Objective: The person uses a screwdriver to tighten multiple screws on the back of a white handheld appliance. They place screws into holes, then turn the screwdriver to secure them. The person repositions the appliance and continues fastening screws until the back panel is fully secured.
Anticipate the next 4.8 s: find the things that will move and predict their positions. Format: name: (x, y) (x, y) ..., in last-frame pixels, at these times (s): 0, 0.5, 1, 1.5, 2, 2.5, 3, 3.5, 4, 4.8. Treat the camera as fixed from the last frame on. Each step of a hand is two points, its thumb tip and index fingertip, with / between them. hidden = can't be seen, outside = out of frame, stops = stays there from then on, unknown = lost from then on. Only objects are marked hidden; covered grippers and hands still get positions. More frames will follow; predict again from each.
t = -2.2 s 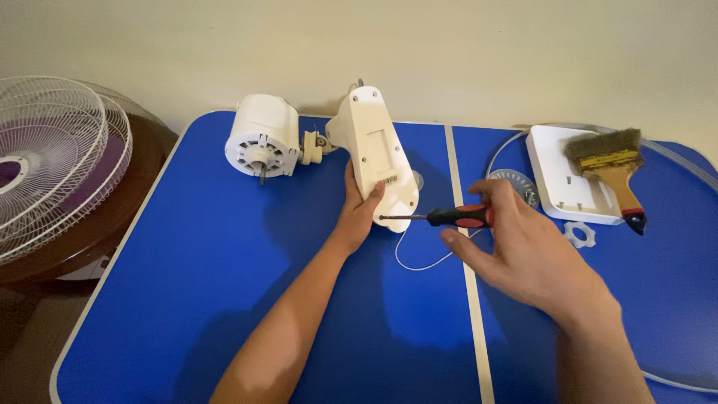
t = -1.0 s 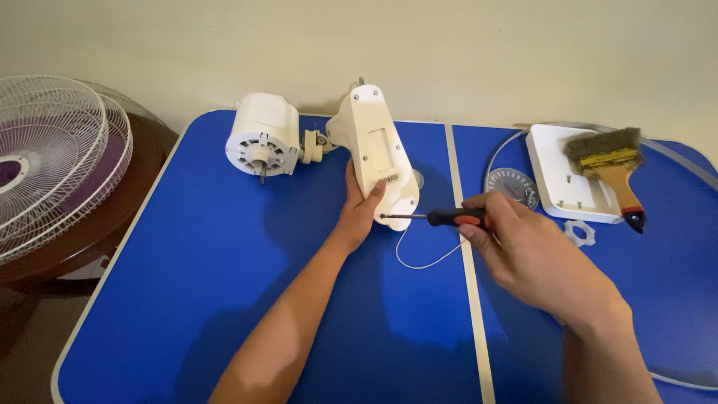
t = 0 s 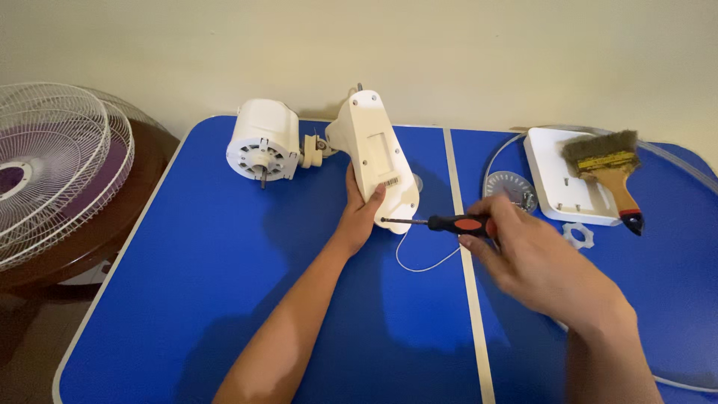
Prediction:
black and red screwdriver: (440, 223) (438, 222) hidden (441, 222) (434, 220) (421, 235) (416, 241) (458, 236) (485, 203) (503, 201)
right hand: (457, 237)/(478, 221) (452, 226)/(468, 216) (447, 225)/(468, 197) (434, 237)/(466, 203) (443, 226)/(464, 222) (446, 259)/(454, 236) (433, 250)/(456, 248) (467, 241)/(478, 228) (481, 224)/(487, 205) (461, 236)/(466, 217)

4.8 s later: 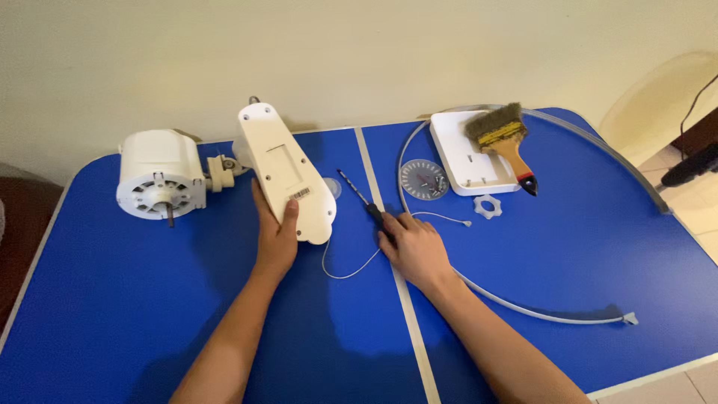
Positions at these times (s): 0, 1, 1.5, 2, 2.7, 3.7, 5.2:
black and red screwdriver: (371, 209) (337, 211) (337, 211) (337, 211) hidden hidden (325, 164)
small metal screw: (469, 182) (407, 184) (376, 185) (350, 208) (301, 158) (299, 164) (295, 166)
small metal screw: hidden hidden hidden (343, 220) (330, 235) stops
right hand: (380, 234)/(383, 215) (478, 178)/(477, 177) (381, 179)/(381, 176) (352, 208)/(353, 203) (305, 161)/(307, 154) (305, 167)/(303, 160) (379, 162)/(387, 150)

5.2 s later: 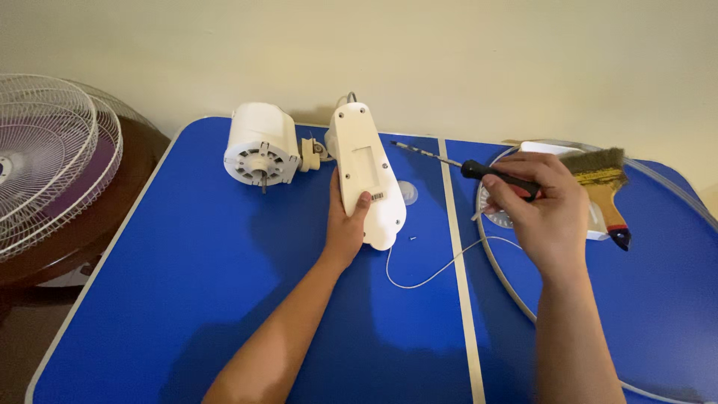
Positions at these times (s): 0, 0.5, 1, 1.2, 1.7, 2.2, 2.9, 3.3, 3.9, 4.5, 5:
black and red screwdriver: (469, 168) (458, 182) (457, 183) (462, 184) (466, 181) (464, 183) (443, 177) (441, 182) (438, 167) (436, 164) (438, 169)
right hand: (487, 178)/(496, 167) (478, 189)/(486, 181) (478, 187)/(485, 181) (484, 183)/(488, 183) (494, 179)/(492, 180) (490, 180)/(489, 180) (462, 192)/(480, 166) (458, 190)/(480, 178) (482, 142)/(482, 152) (473, 152)/(477, 148) (482, 156)/(484, 138)

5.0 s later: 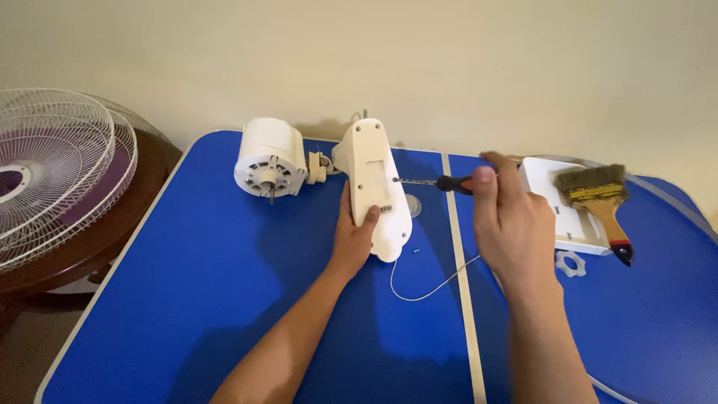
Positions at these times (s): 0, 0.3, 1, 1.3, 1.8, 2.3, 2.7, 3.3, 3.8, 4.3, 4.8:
right hand: (485, 170)/(487, 152) (477, 173)/(485, 144) (473, 182)/(480, 154) (471, 176)/(472, 170) (473, 180)/(475, 172) (471, 184)/(479, 168) (464, 186)/(488, 205) (460, 187)/(475, 188) (462, 189)/(472, 172) (464, 179)/(480, 162) (453, 190)/(473, 186)

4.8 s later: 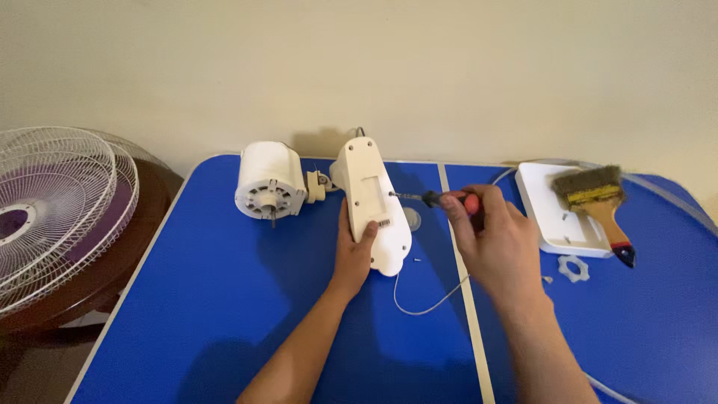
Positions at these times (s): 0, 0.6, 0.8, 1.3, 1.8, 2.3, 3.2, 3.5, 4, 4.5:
black and red screwdriver: (431, 199) (433, 195) (433, 191) (435, 194) (431, 193) (432, 188) (438, 189) (433, 189) (425, 193) (481, 192)
right hand: (446, 202)/(465, 197) (455, 189)/(470, 187) (459, 185)/(478, 172) (462, 180)/(479, 188) (451, 181)/(466, 184) (444, 192)/(465, 175) (455, 197)/(475, 185) (447, 195)/(468, 184) (436, 186)/(457, 194) (499, 196)/(506, 190)

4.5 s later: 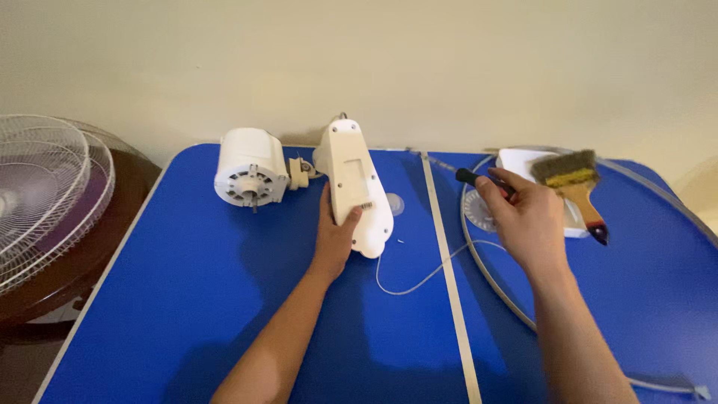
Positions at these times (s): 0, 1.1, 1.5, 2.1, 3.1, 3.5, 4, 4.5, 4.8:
black and red screwdriver: (463, 175) (438, 221) (421, 208) (421, 208) (421, 208) (421, 208) (421, 208) (421, 208) (420, 226)
small metal screw: (545, 224) (545, 224) hidden hidden (345, 184) stops
left hand: (360, 207)/(332, 179) (359, 207)/(333, 180) (361, 211)/(334, 184) (361, 211)/(334, 185) (338, 200)/(338, 183) (339, 200)/(338, 184) (341, 200)/(339, 181) (345, 199)/(338, 181) (355, 201)/(337, 183)
right hand: (481, 181)/(488, 175) (440, 238)/(450, 226) (547, 201)/(548, 198) (545, 216)/(547, 215) (349, 186)/(349, 180) (352, 187)/(348, 180) (349, 191)/(347, 184) (398, 190)/(398, 180) (416, 249)/(439, 261)

